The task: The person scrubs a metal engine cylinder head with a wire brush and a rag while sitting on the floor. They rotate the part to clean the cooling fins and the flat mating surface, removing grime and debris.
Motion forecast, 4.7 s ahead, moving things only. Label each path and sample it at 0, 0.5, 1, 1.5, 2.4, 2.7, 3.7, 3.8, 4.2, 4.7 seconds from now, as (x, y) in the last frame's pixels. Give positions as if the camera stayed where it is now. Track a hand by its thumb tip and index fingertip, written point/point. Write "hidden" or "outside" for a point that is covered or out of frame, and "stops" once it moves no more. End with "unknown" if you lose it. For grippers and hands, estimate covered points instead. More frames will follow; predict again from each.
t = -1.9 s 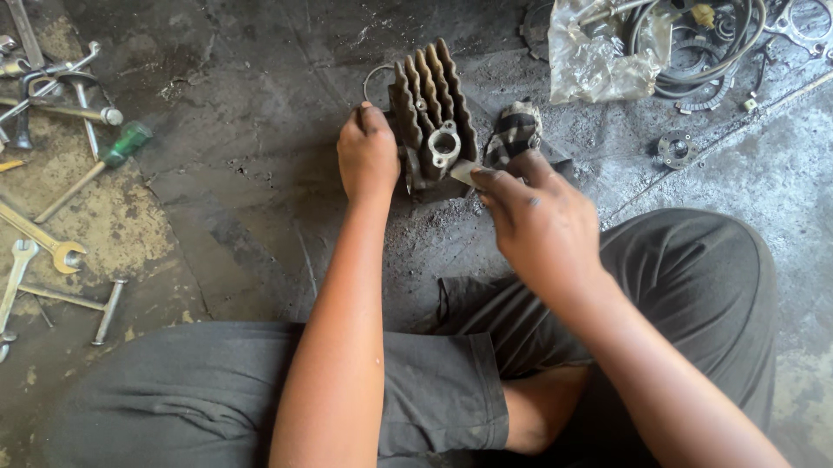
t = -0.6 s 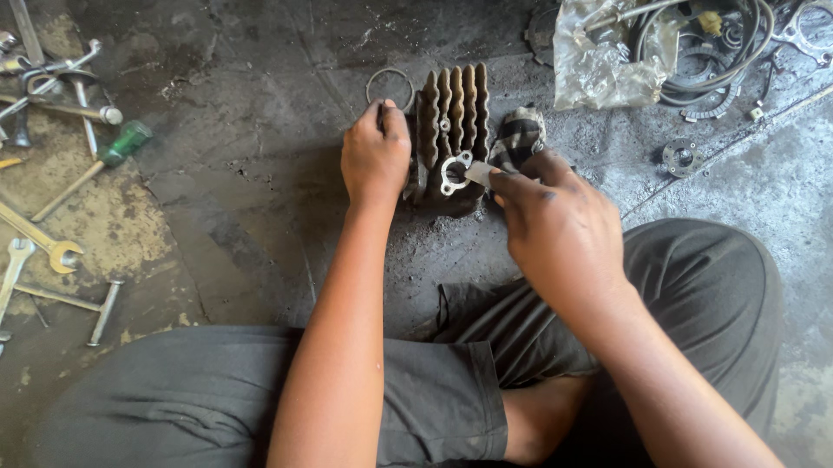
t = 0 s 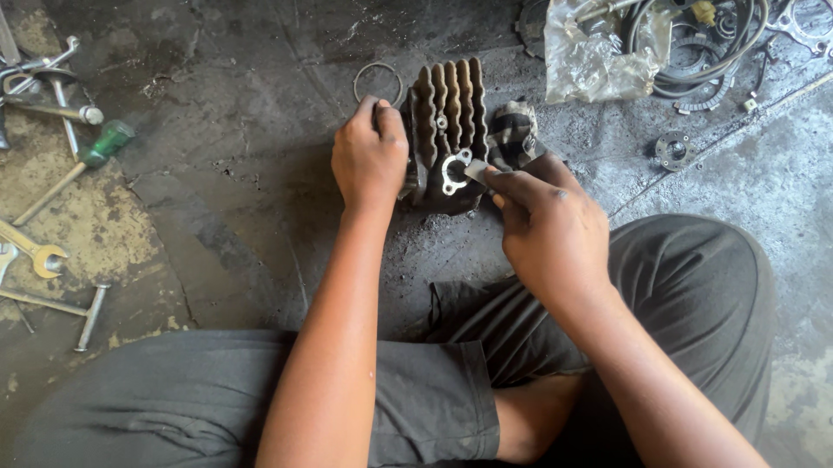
flat metal scraper blade: (479, 172) (475, 141) (499, 160) (490, 166) (484, 163) (483, 157) (461, 186) (488, 162) (471, 185) (483, 181)
right hand: (502, 193)/(487, 175) (491, 175)/(478, 149) (516, 186)/(514, 165) (505, 184)/(504, 169) (503, 186)/(504, 166) (502, 188)/(504, 169) (490, 199)/(490, 183) (500, 197)/(498, 179) (494, 208)/(494, 186) (493, 204)/(498, 182)

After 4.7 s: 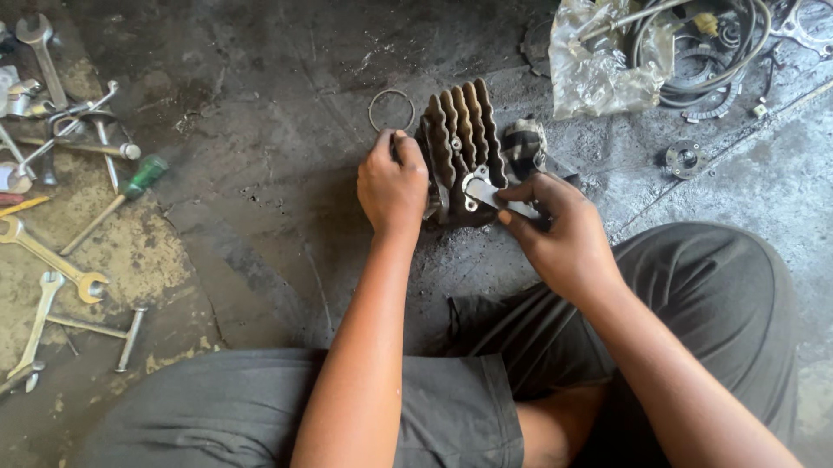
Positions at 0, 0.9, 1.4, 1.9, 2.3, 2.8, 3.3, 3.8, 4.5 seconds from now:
flat metal scraper blade: (489, 196) (483, 199) (501, 186) (479, 194) (477, 188) (475, 194) (470, 199) (478, 191) (579, 154)
right hand: (500, 218)/(504, 197) (485, 222)/(501, 204) (510, 205)/(520, 194) (489, 212)/(497, 206) (484, 204)/(498, 212) (486, 201)/(479, 233) (484, 203)/(478, 230) (493, 208)/(486, 229) (558, 184)/(549, 186)

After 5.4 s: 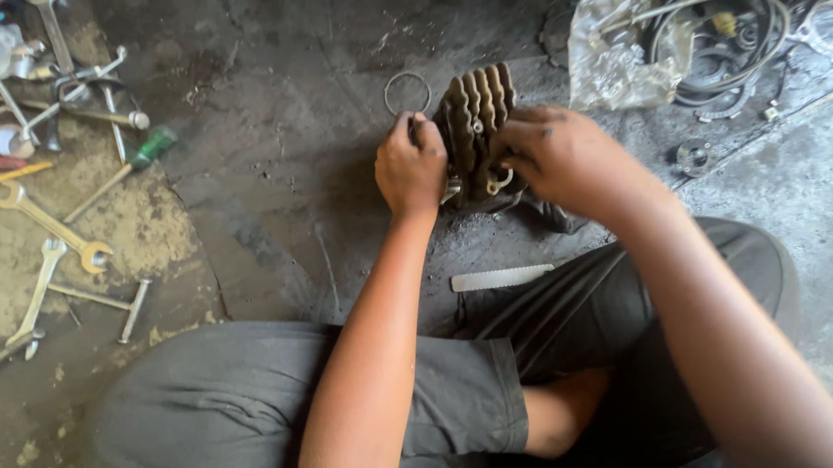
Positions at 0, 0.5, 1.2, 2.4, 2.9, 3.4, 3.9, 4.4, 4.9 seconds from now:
finned engine cylinder head: (479, 138) (479, 135) (479, 136) (480, 134) (480, 133) (476, 137) (478, 142) (476, 146) (480, 161)
left hand: (420, 115)/(421, 117) (422, 115)/(424, 120) (422, 114)/(421, 117) (419, 112)/(422, 118) (422, 111)/(424, 118) (419, 116)/(422, 121) (424, 113)/(420, 110) (427, 120)/(420, 116) (448, 106)/(434, 102)
right hand: (507, 162)/(498, 149) (507, 161)/(492, 141) (492, 165)/(494, 138) (504, 127)/(519, 121) (516, 147)/(505, 126) (553, 109)/(553, 98) (546, 181)/(546, 170) (525, 171)/(514, 142) (520, 192)/(506, 184)

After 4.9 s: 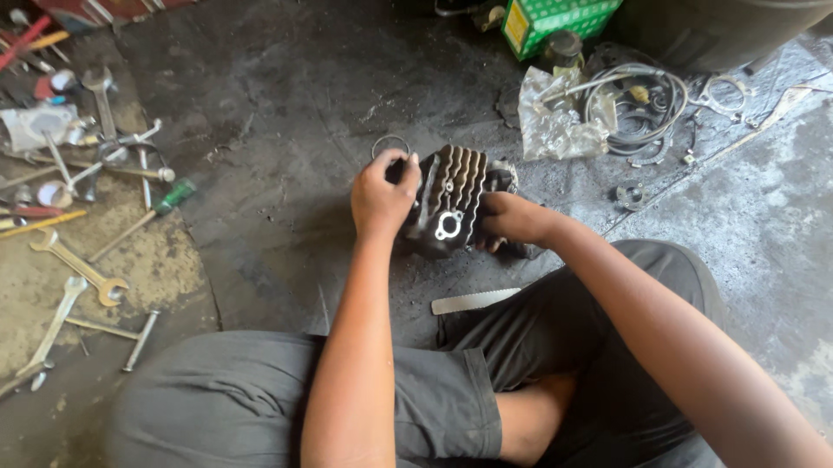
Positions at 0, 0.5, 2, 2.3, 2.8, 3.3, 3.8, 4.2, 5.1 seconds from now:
finned engine cylinder head: (445, 199) (432, 195) (437, 200) (438, 197) (439, 197) (435, 194) (435, 197) (446, 206) (469, 216)
flat metal scraper blade: (475, 300) hidden (452, 188) (451, 186) (498, 147) (457, 180) (455, 177) (474, 187) (499, 160)
left hand: (415, 155)/(405, 154) (404, 154)/(399, 153) (415, 157)/(408, 155) (415, 156)/(407, 153) (412, 155)/(404, 150) (408, 153)/(401, 150) (411, 155)/(404, 151) (429, 164)/(420, 158) (474, 185)/(462, 170)
right hand: (481, 224)/(470, 219) (455, 320)/(456, 311) (460, 198)/(460, 182) (465, 171)/(470, 181) (497, 161)/(498, 136) (469, 197)/(459, 180) (467, 197)/(457, 172) (482, 204)/(476, 178) (523, 123)/(541, 116)

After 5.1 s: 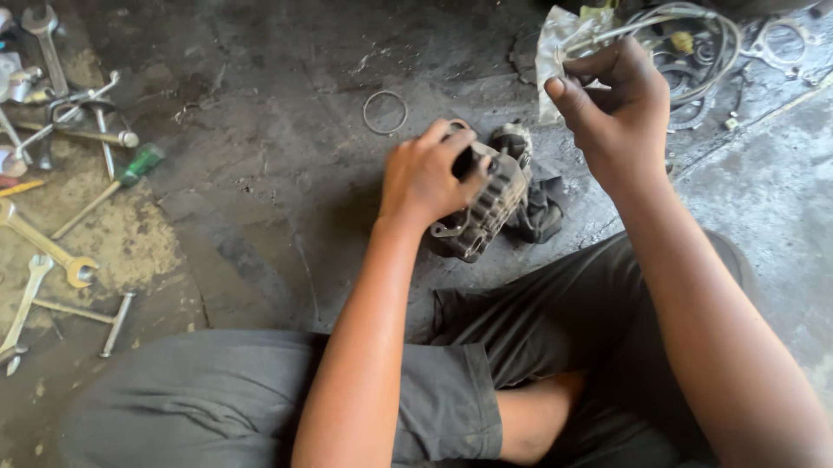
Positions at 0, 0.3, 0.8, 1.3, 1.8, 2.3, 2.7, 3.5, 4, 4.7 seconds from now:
finned engine cylinder head: (479, 199) (459, 181) (452, 172) (452, 166) (458, 175) (462, 171) (460, 180) (464, 185) (458, 179) (452, 176)
flat metal scraper blade: (519, 133) (530, 121) (473, 155) (454, 178) (491, 164) (528, 150) (555, 140) hidden hidden (491, 113)
left hand: (486, 162)/(473, 142) (436, 127)/(431, 118) (425, 119)/(418, 113) (419, 117)/(412, 112) (427, 126)/(421, 120) (432, 124)/(423, 115) (439, 131)/(429, 120) (443, 135)/(433, 121) (433, 128)/(424, 117) (423, 123)/(414, 113)
right hand: (552, 88)/(576, 79) (526, 141)/(534, 118) (487, 171)/(493, 162) (469, 186)/(477, 179) (548, 97)/(548, 86) (434, 255)/(429, 247) (536, 148)/(535, 148) (575, 99)/(581, 103) (505, 178)/(529, 177) (494, 133)/(523, 143)

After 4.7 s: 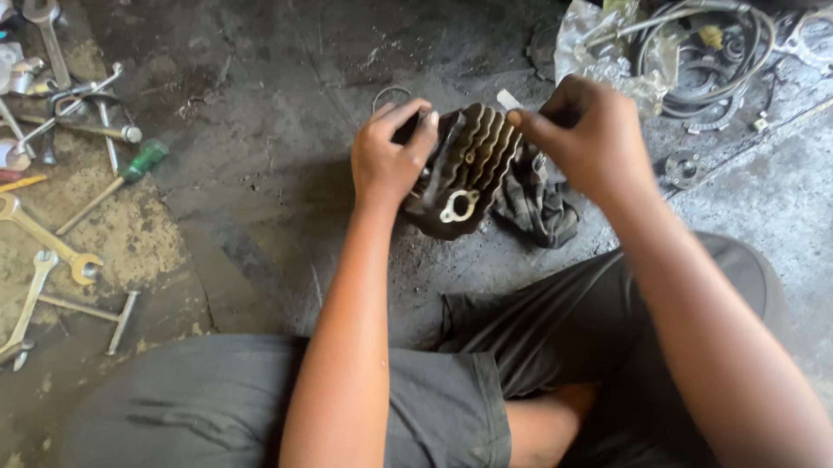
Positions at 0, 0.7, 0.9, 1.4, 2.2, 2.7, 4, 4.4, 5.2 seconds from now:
flat metal scraper blade: (510, 103) (509, 140) (500, 140) (500, 146) (512, 127) (519, 116) (517, 103) hidden hidden
left hand: (435, 112)/(426, 100) (436, 117)/(429, 104) (437, 117)/(430, 105) (442, 122)/(433, 106) (452, 120)/(442, 106) (447, 122)/(437, 105) (448, 116)/(441, 106) (440, 113)/(431, 102) (430, 109)/(422, 99)
right hand: (512, 126)/(544, 136) (507, 157)/(522, 132) (501, 153)/(517, 134) (502, 160)/(515, 144) (528, 102)/(533, 101) (519, 122)/(534, 117) (529, 112)/(525, 110) (500, 189)/(489, 172) (510, 173)/(504, 134)

